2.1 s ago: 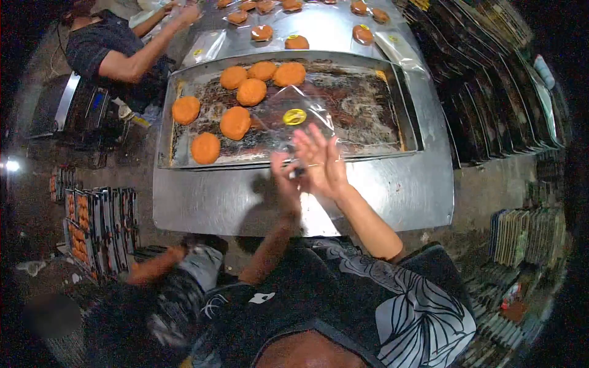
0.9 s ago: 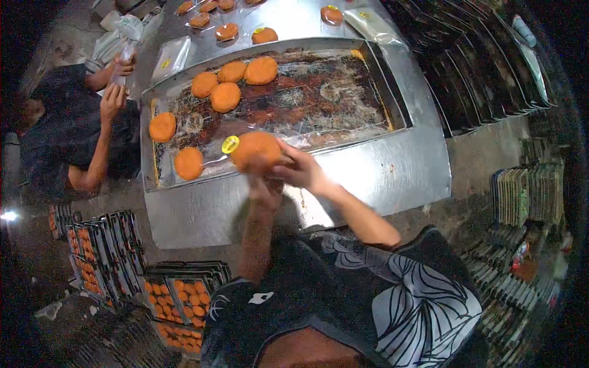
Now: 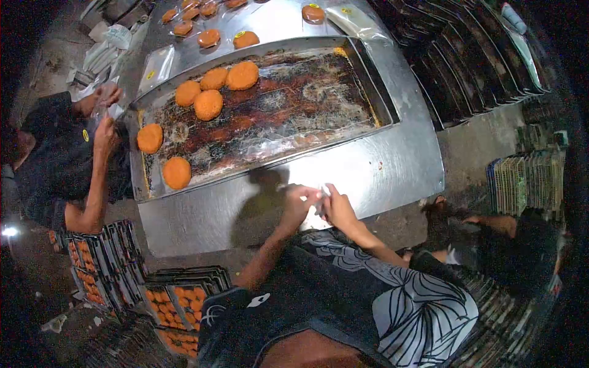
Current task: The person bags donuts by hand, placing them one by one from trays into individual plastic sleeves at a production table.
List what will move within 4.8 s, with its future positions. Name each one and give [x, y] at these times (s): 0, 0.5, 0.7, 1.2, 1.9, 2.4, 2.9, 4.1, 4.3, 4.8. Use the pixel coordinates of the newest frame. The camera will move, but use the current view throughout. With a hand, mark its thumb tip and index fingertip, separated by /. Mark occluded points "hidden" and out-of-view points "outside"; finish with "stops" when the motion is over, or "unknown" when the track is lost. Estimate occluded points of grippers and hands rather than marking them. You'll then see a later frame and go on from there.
orange donut: [242, 75] [242, 75] [235, 85] [261, 159] [249, 171] hidden hidden hidden hidden hidden
clear plastic sleeve: [315, 201] [187, 174] [182, 184] [216, 154] [237, 164] hidden hidden hidden hidden hidden
orange donut: [208, 105] [208, 105] [208, 105] [208, 105] [208, 105] [208, 105] [208, 105] [207, 179] [238, 165] hidden
clear plastic sleeve: hidden hidden hidden hidden hidden [302, 196] [306, 208] [191, 184] [232, 165] hidden
left hand: [314, 194]/[313, 192] [186, 172]/[188, 159] [179, 188]/[179, 174] [223, 163]/[212, 148] [247, 183]/[261, 166] [301, 204]/[303, 200] [311, 201]/[309, 196] [194, 195]/[203, 177] [250, 189]/[259, 185] [308, 200]/[309, 196]
right hand: [320, 198]/[318, 190] [226, 106]/[225, 104] [236, 80]/[249, 69] [260, 163]/[280, 125] [267, 197]/[269, 154] [295, 203]/[293, 201] [313, 208]/[310, 206] [211, 200]/[202, 166] [255, 173]/[258, 156] [316, 224]/[313, 220]

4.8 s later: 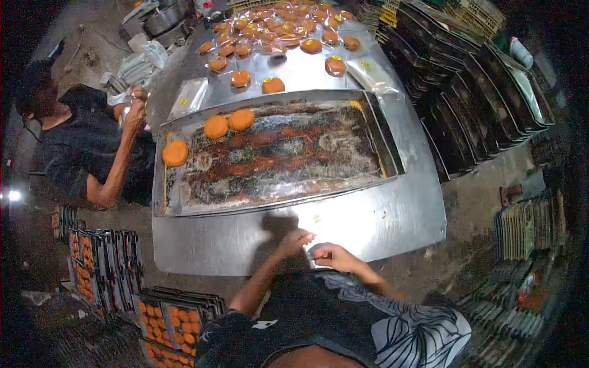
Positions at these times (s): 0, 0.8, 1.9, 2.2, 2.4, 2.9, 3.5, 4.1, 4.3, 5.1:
orange donut: [241, 120] [241, 120] [214, 209] [276, 74] hidden hidden hidden hidden hidden hidden
clear plastic sleeve: [316, 241] [251, 181] [196, 210] [259, 85] hidden hidden hidden hidden hidden hidden
metal baking tray of donuts: [169, 359] [169, 359] [169, 359] [169, 359] [169, 359] [169, 359] [182, 366] [211, 351] [207, 354] [200, 248]
left hand: [312, 240]/[314, 237] [253, 202]/[245, 192] [208, 219]/[220, 204] [240, 267]/[240, 255] [210, 314]/[211, 305] outside [226, 361]/[229, 362] [254, 357]/[256, 358] outside [209, 346]/[205, 344]
right hand: [317, 262]/[314, 258] [263, 189]/[250, 190] [219, 214]/[214, 190] [234, 116]/[237, 101] [194, 227]/[192, 214] [252, 300]/[248, 293] [207, 309]/[207, 304] [189, 335]/[190, 331] [190, 339]/[192, 336] [244, 265]/[243, 263]

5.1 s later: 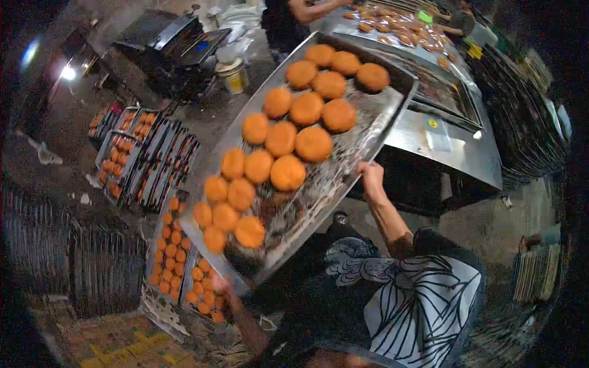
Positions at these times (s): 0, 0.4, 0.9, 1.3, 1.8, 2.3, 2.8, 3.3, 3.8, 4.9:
metal baking tray of donuts: [294, 155] [361, 126] [386, 117] [382, 115] [393, 116] stops
orange donut: [339, 115] [428, 143] [442, 142] [442, 120] [443, 123] [443, 123] [443, 123] [443, 123] [443, 123] [412, 133]
clear plastic sleeve: hidden hidden hidden hidden [409, 176] [426, 170] [436, 124] [394, 117] [394, 124] [407, 106]
orange donut: [373, 76] [463, 151] [473, 156] [471, 129] [473, 134] [473, 134] [473, 134] [456, 120] [450, 133] [450, 133]
orange donut: [314, 144] [399, 138] [420, 132] [421, 114] [381, 124] stops
orange donut: hidden [415, 117] [433, 123] [431, 102] [450, 112] [450, 112] [450, 112] [450, 112] [419, 116] [424, 127]
orange donut: hidden [439, 124] [454, 133] [451, 109] [468, 116] [468, 116] [468, 116] [468, 116] [443, 111] [435, 112]
orange donut: hidden [384, 110] [409, 110] [408, 94] [415, 99] stops
left hand: [229, 275]/[226, 272] [234, 131]/[229, 130] [287, 84]/[282, 80] [299, 87]/[294, 81] [413, 203]/[412, 197] [435, 190]/[431, 190] [436, 129]/[439, 128] [395, 116]/[394, 114] [394, 121]/[391, 118] [402, 112]/[403, 107]
right hand: [358, 166]/[356, 166] [411, 176]/[409, 177] [422, 147]/[420, 151] [416, 154]/[430, 161] [415, 176]/[423, 180] [437, 194]/[437, 196] [455, 137]/[444, 131] [442, 118]/[448, 123] [436, 112]/[440, 112] [418, 139]/[437, 108]

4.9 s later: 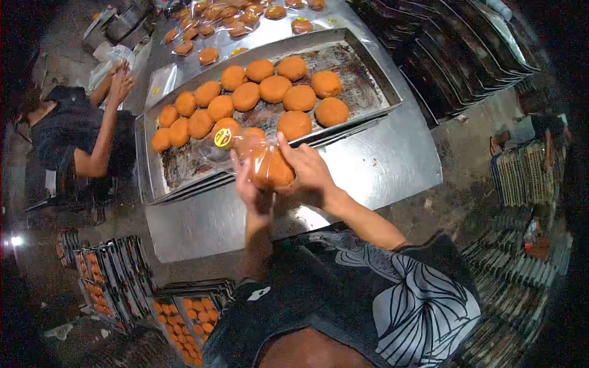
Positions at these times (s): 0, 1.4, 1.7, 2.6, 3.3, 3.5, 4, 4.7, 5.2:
orange donut: [331, 112] [331, 112] [333, 112] [277, 177] [290, 143] hidden hidden hidden hidden
clear plastic sleeve: hidden [312, 164] [246, 157] [234, 145] [288, 143] hidden hidden hidden hidden
orange donut: [250, 140] [250, 140] [250, 140] [250, 140] [250, 140] [250, 140] [250, 140] [244, 142] [238, 190]
clear plastic sleeve: hidden hidden hidden hidden hidden hidden [314, 196] [179, 205] [205, 158]
left hand: [243, 161]/[246, 143] [324, 193]/[322, 185] [246, 161]/[256, 154] [244, 167]/[239, 151] [317, 215]/[318, 200] [308, 202]/[306, 198] [315, 196]/[314, 194] [170, 205]/[172, 195] [213, 187]/[220, 171]
right hand: [276, 182]/[280, 131] [335, 162]/[324, 158] [313, 129]/[320, 120] [281, 173]/[291, 153] [267, 100]/[273, 100] [273, 165]/[274, 155] [321, 199]/[322, 191] [241, 144]/[251, 126] [233, 188]/[250, 163]

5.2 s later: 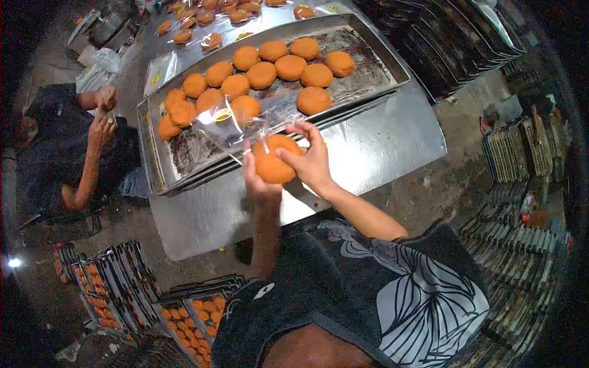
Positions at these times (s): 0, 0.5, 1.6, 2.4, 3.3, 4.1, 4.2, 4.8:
orange donut: [276, 158] [294, 135] hidden hidden hidden hidden hidden hidden
clear plastic sleeve: [237, 127] [279, 123] hidden hidden hidden hidden hidden hidden
orange donut: [313, 100] [313, 100] [313, 100] [308, 95] [312, 120] hidden hidden hidden
clear plastic sleeve: hidden hidden [340, 156] [220, 151] [321, 117] hidden hidden hidden
clear plastic sleeve: hidden hidden hidden hidden hidden [339, 153] [326, 135] [211, 167]
left hand: [249, 157]/[252, 141] [288, 156]/[299, 149] [351, 171]/[346, 167] [216, 151]/[220, 144] [325, 175]/[322, 168] [343, 157]/[339, 158] [348, 157]/[343, 153] [213, 166]/[215, 160]
right hand: [276, 154]/[292, 127] [311, 137]/[326, 112] [357, 174]/[358, 170] [298, 104]/[304, 91] [315, 84]/[311, 78] [349, 161]/[342, 158] [349, 134]/[336, 132] [313, 88]/[306, 72]

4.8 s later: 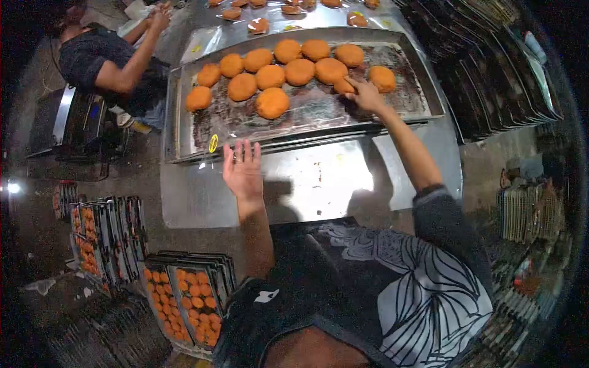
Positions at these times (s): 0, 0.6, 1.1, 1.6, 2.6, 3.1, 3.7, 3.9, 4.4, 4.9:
orange donut: [348, 85] [311, 128] outside hidden hidden hidden hidden hidden hidden hidden
clear plastic sleeve: [228, 150] [307, 120] outside hidden hidden hidden hidden hidden hidden hidden
orange donut: [382, 79] [382, 79] [382, 79] [382, 79] [356, 78] [332, 128] outside hidden hidden hidden
clear plastic sleeve: hidden hidden hidden [355, 180] [223, 136] [315, 119] outside hidden hidden hidden
orange donut: [330, 71] [330, 71] [330, 71] [330, 71] [330, 71] [330, 71] [330, 71] [330, 71] [330, 71] [311, 77]
clear plastic sleeve: hidden hidden hidden hidden hidden hidden hidden [344, 169] [349, 141] [219, 154]
left hand: [230, 149]/[233, 144] [310, 130]/[324, 122] [348, 192]/[348, 187] [361, 182]/[358, 182] [226, 139]/[225, 131] [311, 132]/[321, 118] [344, 195]/[342, 188] [348, 180]/[347, 179] [358, 172]/[356, 165] [208, 149]/[211, 142]
right hand: [347, 98]/[344, 80] [319, 152]/[340, 114] [349, 115]/[352, 100] [366, 185]/[364, 184] [347, 83]/[356, 70] [326, 155]/[353, 108] [351, 118]/[350, 107] [357, 195]/[354, 190] [373, 141]/[358, 136] [302, 85]/[313, 75]

